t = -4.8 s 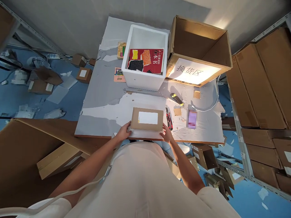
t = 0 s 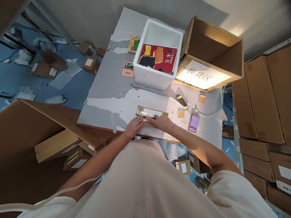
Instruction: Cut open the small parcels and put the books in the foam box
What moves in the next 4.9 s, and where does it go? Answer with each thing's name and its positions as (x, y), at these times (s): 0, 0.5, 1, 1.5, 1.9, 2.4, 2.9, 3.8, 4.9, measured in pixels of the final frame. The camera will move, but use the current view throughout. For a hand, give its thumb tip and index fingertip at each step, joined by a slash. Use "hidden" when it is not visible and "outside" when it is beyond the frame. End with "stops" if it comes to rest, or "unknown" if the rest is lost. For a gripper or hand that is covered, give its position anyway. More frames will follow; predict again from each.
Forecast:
small cardboard parcel: (152, 116) (151, 118) (155, 121) (155, 118) (155, 114) (158, 115) stops
red and black utility knife: (151, 117) (157, 120) (182, 132) (186, 130) (196, 129) (184, 124) (183, 123) stops
left hand: (141, 125)/(145, 122) (140, 125)/(144, 123) (144, 127)/(149, 124) (146, 125)/(148, 123) (146, 123)/(148, 121) (152, 124)/(153, 121) (158, 124)/(155, 106) stops
right hand: (155, 121)/(145, 116) (166, 124)/(154, 119) (191, 138)/(179, 130) (197, 137)/(185, 129) (200, 135)/(195, 125) (185, 129)/(183, 122) (185, 128)/(182, 121) (183, 127)/(181, 121) (184, 130)/(180, 123)

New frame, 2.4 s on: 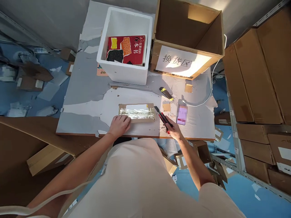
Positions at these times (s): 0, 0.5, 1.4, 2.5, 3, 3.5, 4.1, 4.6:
small cardboard parcel: (136, 113) (139, 113) (139, 113) (137, 114) (135, 109) (125, 108) (127, 109) (120, 105)
red and black utility knife: (164, 119) (163, 118) (163, 118) (162, 120) (172, 128) (138, 114) (136, 128) (146, 115)
left hand: (130, 124)/(131, 121) (137, 122)/(132, 104) (137, 124)/(132, 104) (136, 123)/(133, 104) (136, 119)/(127, 101) (117, 120)/(118, 112) (120, 97)/(121, 94) (109, 108)/(106, 96)
right hand: (166, 124)/(166, 116) (165, 123)/(165, 115) (164, 122)/(164, 115) (165, 125)/(163, 118) (168, 131)/(169, 124) (133, 121)/(133, 118) (133, 129)/(138, 126) (141, 115)/(145, 114)

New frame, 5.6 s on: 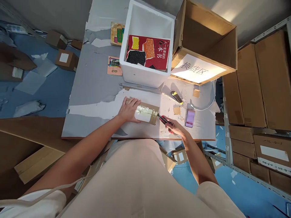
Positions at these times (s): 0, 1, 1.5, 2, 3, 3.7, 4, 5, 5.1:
small cardboard parcel: (143, 112) (142, 112) (141, 112) (142, 121) (143, 120) (141, 119) (141, 120) (146, 118) (145, 119)
red and black utility knife: (166, 122) (170, 132) (160, 121) (162, 123) (164, 115) (138, 120) (152, 122) (168, 126) (168, 126)
left hand: (140, 121)/(141, 101) (141, 122)/(142, 100) (127, 121)/(125, 114) (125, 120)/(125, 118) (135, 130)/(137, 125) (133, 129)/(138, 127) (133, 130)/(138, 127) (142, 130)/(141, 110) (142, 130)/(141, 111)
right hand: (165, 125)/(162, 116) (169, 136)/(170, 126) (156, 124)/(160, 123) (158, 125)/(160, 125) (160, 120)/(162, 119) (145, 123)/(132, 120) (160, 125)/(148, 121) (168, 131)/(167, 122) (168, 131)/(167, 121)

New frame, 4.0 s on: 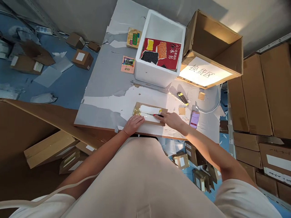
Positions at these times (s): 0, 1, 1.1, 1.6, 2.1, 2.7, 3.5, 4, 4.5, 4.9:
small cardboard parcel: (150, 114) (155, 113) (155, 113) (155, 114) (156, 106) (158, 111) (154, 108) stops
red and black utility knife: (159, 116) (188, 123) (187, 122) (188, 123) (193, 128) (185, 129) (190, 116) (189, 116) (186, 118) (193, 122)
left hand: (141, 122)/(146, 121) (149, 123)/(150, 105) (149, 123)/(150, 105) (149, 123)/(150, 106) (155, 116)/(147, 101) (152, 104)/(151, 94) (143, 112)/(144, 99) (150, 118)/(149, 99) stops
right hand: (167, 120)/(156, 116) (174, 127)/(173, 119) (174, 126)/(173, 118) (177, 127)/(172, 119) (176, 128)/(175, 121) (166, 127)/(166, 127) (173, 116)/(174, 110) (172, 120)/(172, 111) (173, 123)/(169, 116) (182, 126)/(183, 117)

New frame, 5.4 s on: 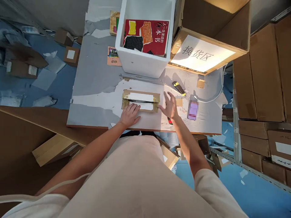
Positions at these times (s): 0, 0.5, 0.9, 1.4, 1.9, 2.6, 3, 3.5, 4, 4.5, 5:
small cardboard parcel: (141, 101) (141, 97) (142, 100) (142, 102) (141, 103) (141, 99) (141, 98) (138, 89) stops
white foam wrapping sheet: hidden (142, 101) (142, 101) (142, 101) (142, 101) (142, 101) (135, 101) (155, 114) (145, 107) (103, 103) (102, 106)
small pink picture book: hidden hidden hidden hidden hidden hidden hidden (152, 122) (150, 119) (148, 116) (149, 130)
left hand: (140, 118)/(140, 107) (135, 113)/(132, 99) (126, 112)/(129, 114) (139, 110)/(141, 109) (131, 116)/(130, 91) (129, 113)/(125, 87) (128, 111)/(124, 86) (137, 121)/(140, 104) (122, 116)/(130, 112) (98, 114)/(88, 111) (133, 134)/(138, 127)
right hand: (159, 105)/(163, 94) (157, 88)/(156, 83) (153, 103)/(154, 87) (148, 109)/(153, 90) (160, 110)/(161, 92) (133, 105)/(129, 107) (137, 97)/(137, 98) (158, 114)/(157, 101) unknown

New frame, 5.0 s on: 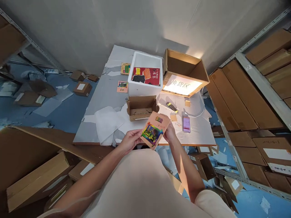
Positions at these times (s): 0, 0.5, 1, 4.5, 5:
small cardboard parcel: (142, 107) (142, 107) (142, 107) (217, 169) (206, 209)
white foam wrapping sheet: (109, 123) (109, 123) (109, 123) (187, 159) (205, 181)
small pink picture book: (155, 130) (166, 120) (180, 122) (176, 95) hidden
left hand: (144, 132)/(146, 130) (153, 130)/(152, 128) (166, 131)/(163, 130) (201, 158)/(199, 151) (211, 188)/(205, 183)
right hand: (161, 120)/(159, 116) (172, 114)/(170, 114) (182, 113)/(178, 113) (228, 200)/(227, 195) outside

